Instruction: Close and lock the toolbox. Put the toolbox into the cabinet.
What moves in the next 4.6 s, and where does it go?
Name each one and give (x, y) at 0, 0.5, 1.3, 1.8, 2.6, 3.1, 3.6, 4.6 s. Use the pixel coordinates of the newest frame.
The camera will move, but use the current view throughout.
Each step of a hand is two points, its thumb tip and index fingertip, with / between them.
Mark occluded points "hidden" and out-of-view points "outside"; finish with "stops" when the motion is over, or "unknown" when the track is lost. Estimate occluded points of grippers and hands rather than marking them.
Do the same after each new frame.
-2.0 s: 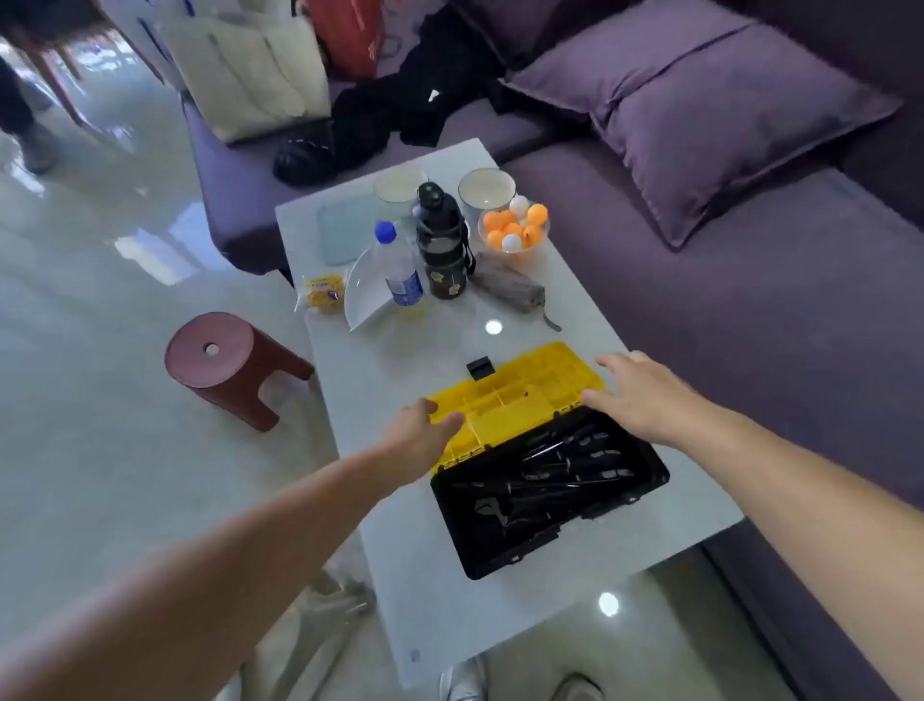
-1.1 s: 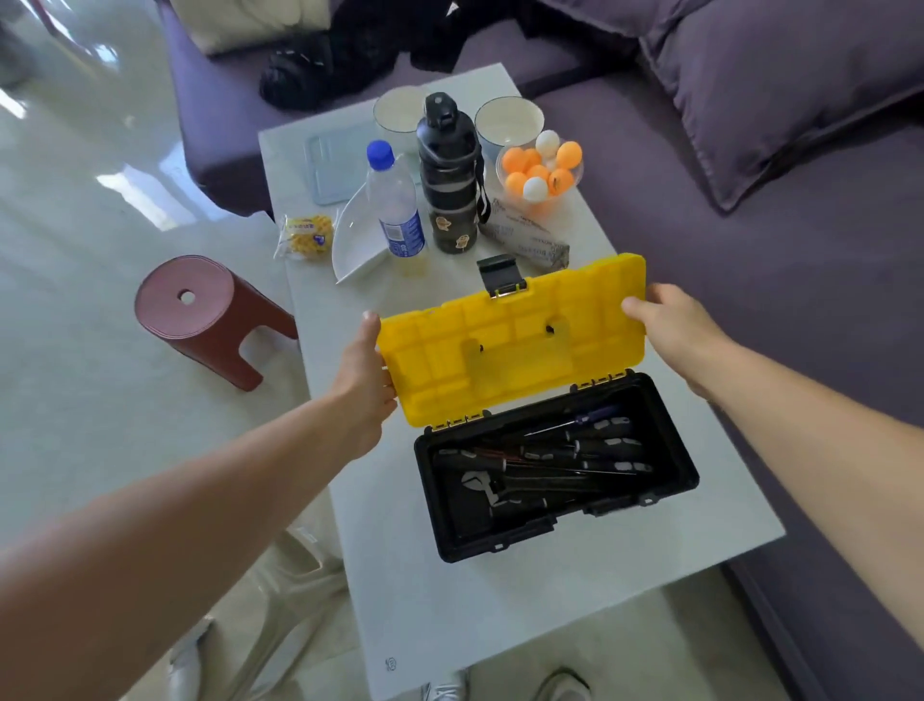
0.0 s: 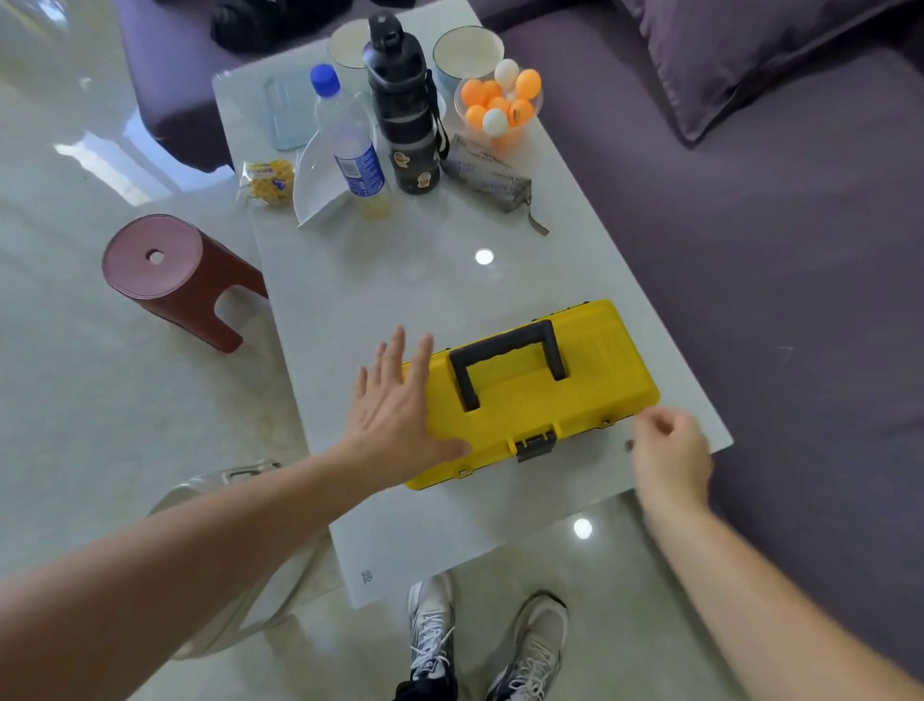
left hand: (473, 448)/(428, 333) (480, 477)/(480, 346) (490, 371)/(476, 345) (516, 376)/(511, 371) unknown
right hand: (645, 418)/(644, 412) (520, 439)/(530, 459) (576, 457)/(620, 423) (575, 474)/(588, 396) unknown

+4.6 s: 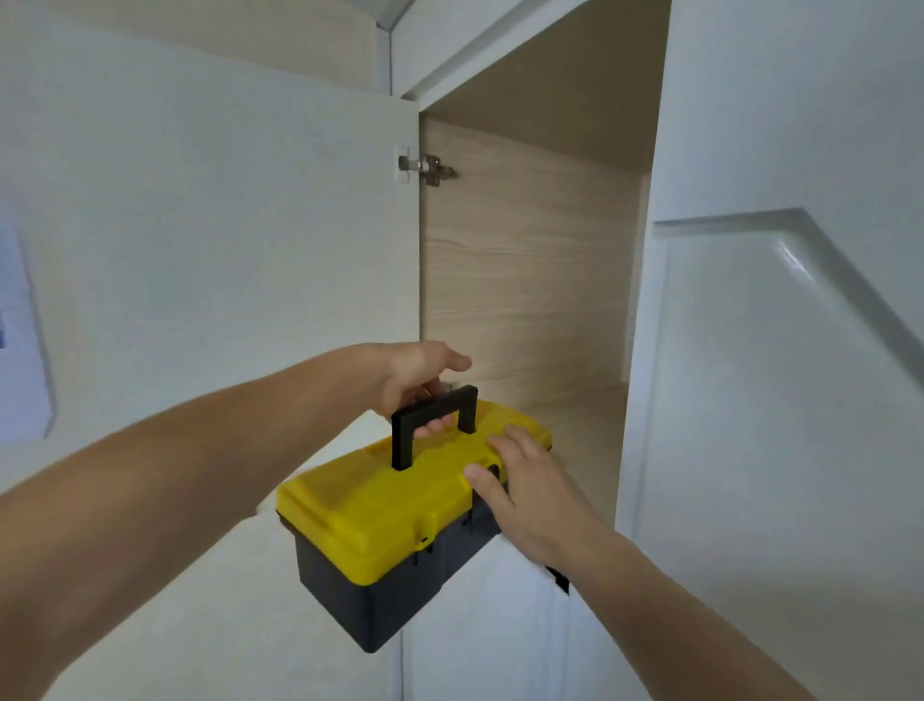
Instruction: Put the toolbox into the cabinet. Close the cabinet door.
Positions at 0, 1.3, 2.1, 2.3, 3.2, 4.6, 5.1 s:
yellow and black toolbox: (411, 513) (532, 414) (519, 397) (538, 397) (571, 394) (571, 394) hidden
white cabinet door: (224, 275) (224, 275) (224, 275) (224, 275) (224, 275) (205, 230) (451, 283)
left hand: (471, 364)/(453, 412) (568, 369)/(567, 372) (509, 430)/(522, 404) (528, 424)/(545, 399) (446, 410)/(458, 377) (192, 513)/(138, 555) (517, 570)/(483, 496)
right hand: (473, 464)/(489, 432) (561, 397)/(581, 388) (534, 465)/(528, 413) (547, 448)/(547, 399) (498, 412)/(485, 365) (137, 406)/(145, 398) (476, 405)/(491, 404)

